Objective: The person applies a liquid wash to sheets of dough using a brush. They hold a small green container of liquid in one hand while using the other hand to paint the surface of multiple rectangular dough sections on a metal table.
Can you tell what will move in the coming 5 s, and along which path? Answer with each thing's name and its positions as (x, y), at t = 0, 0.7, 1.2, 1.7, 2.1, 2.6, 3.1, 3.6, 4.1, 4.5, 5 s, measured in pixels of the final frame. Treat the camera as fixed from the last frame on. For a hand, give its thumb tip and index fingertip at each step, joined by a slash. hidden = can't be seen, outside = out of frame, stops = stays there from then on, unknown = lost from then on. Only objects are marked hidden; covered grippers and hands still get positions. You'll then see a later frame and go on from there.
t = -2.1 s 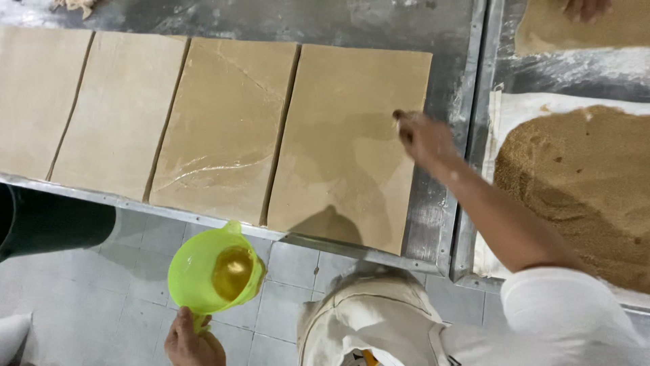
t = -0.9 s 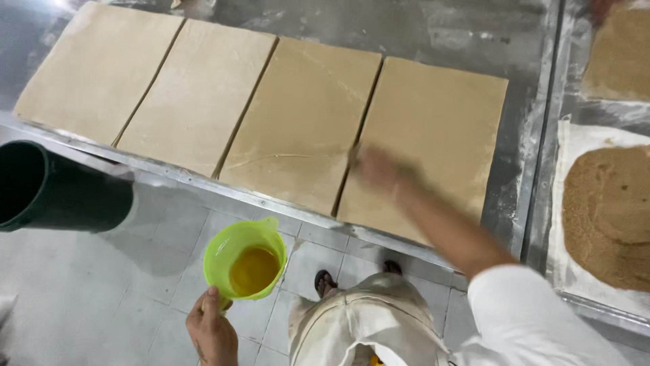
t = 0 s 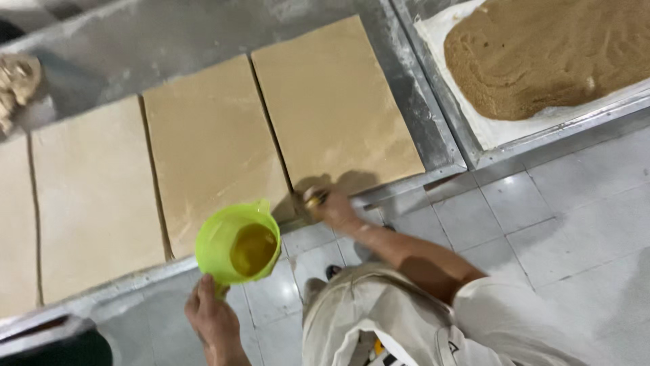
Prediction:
green plastic measuring cup: (238, 244) (240, 239) (268, 222) (292, 211) (299, 192) (259, 231) (156, 257) (119, 269) (115, 276) (132, 261) (168, 246)
yellow and black handled brush: (314, 199) (352, 120) (359, 136) (411, 149) (388, 162) (366, 94) (253, 142) (188, 211) (251, 202) (282, 142) (361, 127)
left hand: (204, 278)/(216, 273) (213, 280)/(224, 275) (249, 259)/(258, 255) (279, 246)/(289, 249) (284, 221)/(288, 222) (240, 265)/(251, 263) (135, 293)/(154, 293) (95, 309)/(118, 303) (97, 312)/(121, 310) (111, 299)/(132, 295) (146, 279)/(166, 275)
right hand: (324, 195)/(326, 190) (348, 128)/(345, 132) (364, 130)/(360, 128) (413, 150)/(397, 138) (393, 167)/(381, 157) (359, 102)/(358, 100) (250, 158)/(246, 159) (191, 214)/(193, 207) (247, 205)/(249, 201) (283, 136)/(282, 125) (380, 112)/(368, 112)

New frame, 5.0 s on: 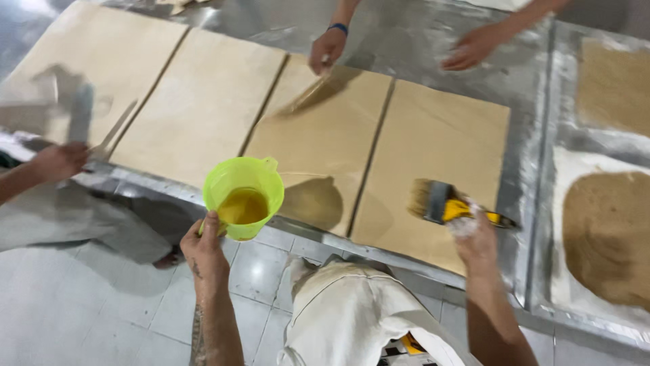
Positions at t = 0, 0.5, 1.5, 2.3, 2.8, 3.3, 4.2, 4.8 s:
green plastic measuring cup: (243, 197) (313, 223) (232, 204) (193, 147) (181, 157) (170, 167) (176, 152) (185, 169)
yellow and black handled brush: (452, 206) (471, 234) (221, 205) (302, 114) (296, 97) (355, 100) (272, 139) (255, 115)
left hand: (211, 213)/(223, 219) (276, 233)/(283, 244) (205, 202)/(209, 208) (157, 154)/(166, 164) (146, 168)/(156, 177) (131, 180)/(144, 191) (131, 165)/(143, 172) (148, 181)/(159, 188)
right hand: (481, 207)/(468, 198) (494, 236)/(481, 226) (219, 215)/(215, 205) (308, 119)/(305, 112) (306, 101)/(310, 102) (360, 113)/(359, 114) (278, 142)/(274, 139) (246, 122)/(243, 119)

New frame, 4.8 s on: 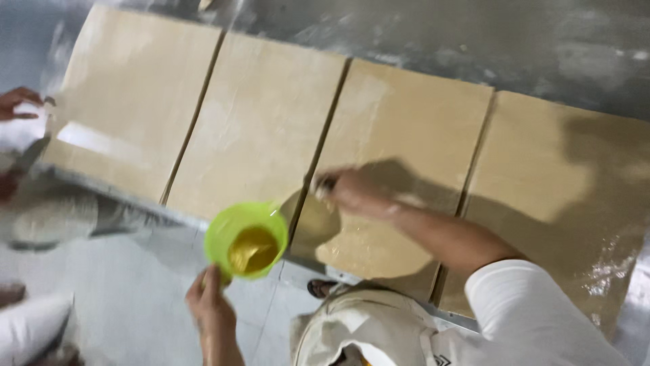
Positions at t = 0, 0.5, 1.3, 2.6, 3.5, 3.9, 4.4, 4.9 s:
green plastic measuring cup: (246, 240) (291, 220) (220, 264) (226, 279) (176, 318) (178, 321) (194, 309) (193, 311)
yellow and black handled brush: (323, 186) (286, 234) (363, 93) (320, 156) (329, 181) (279, 281) (297, 263) (296, 246)
left hand: (212, 267)/(223, 266) (261, 228)/(261, 235) (185, 290)/(198, 295) (190, 314)/(203, 310) (139, 348)/(154, 348) (138, 347)/(152, 346) (151, 334)/(164, 329) (152, 335)/(165, 328)
right hand: (313, 197)/(309, 191) (296, 245)/(281, 239) (357, 107)/(363, 105) (331, 166)/(328, 165) (319, 194)/(319, 187) (278, 294)/(277, 283) (301, 268)/(310, 258) (308, 260)/(309, 247)

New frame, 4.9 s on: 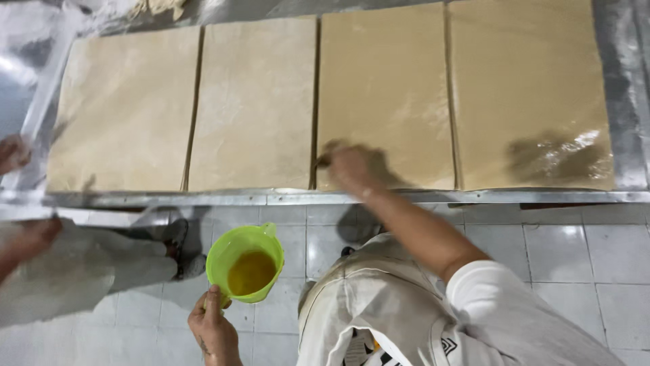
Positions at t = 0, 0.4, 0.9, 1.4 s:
green plastic measuring cup: (245, 263) (264, 238) (319, 229) (370, 266)
yellow and black handled brush: (326, 159) (444, 65) (457, 55) (457, 189)
left hand: (213, 290)/(222, 287) (232, 266)/(244, 265) (301, 265)/(308, 261) (363, 310)/(366, 304)
right hand: (341, 165)/(338, 158) (434, 70)/(427, 74) (457, 76)/(452, 78) (469, 191)/(451, 189)

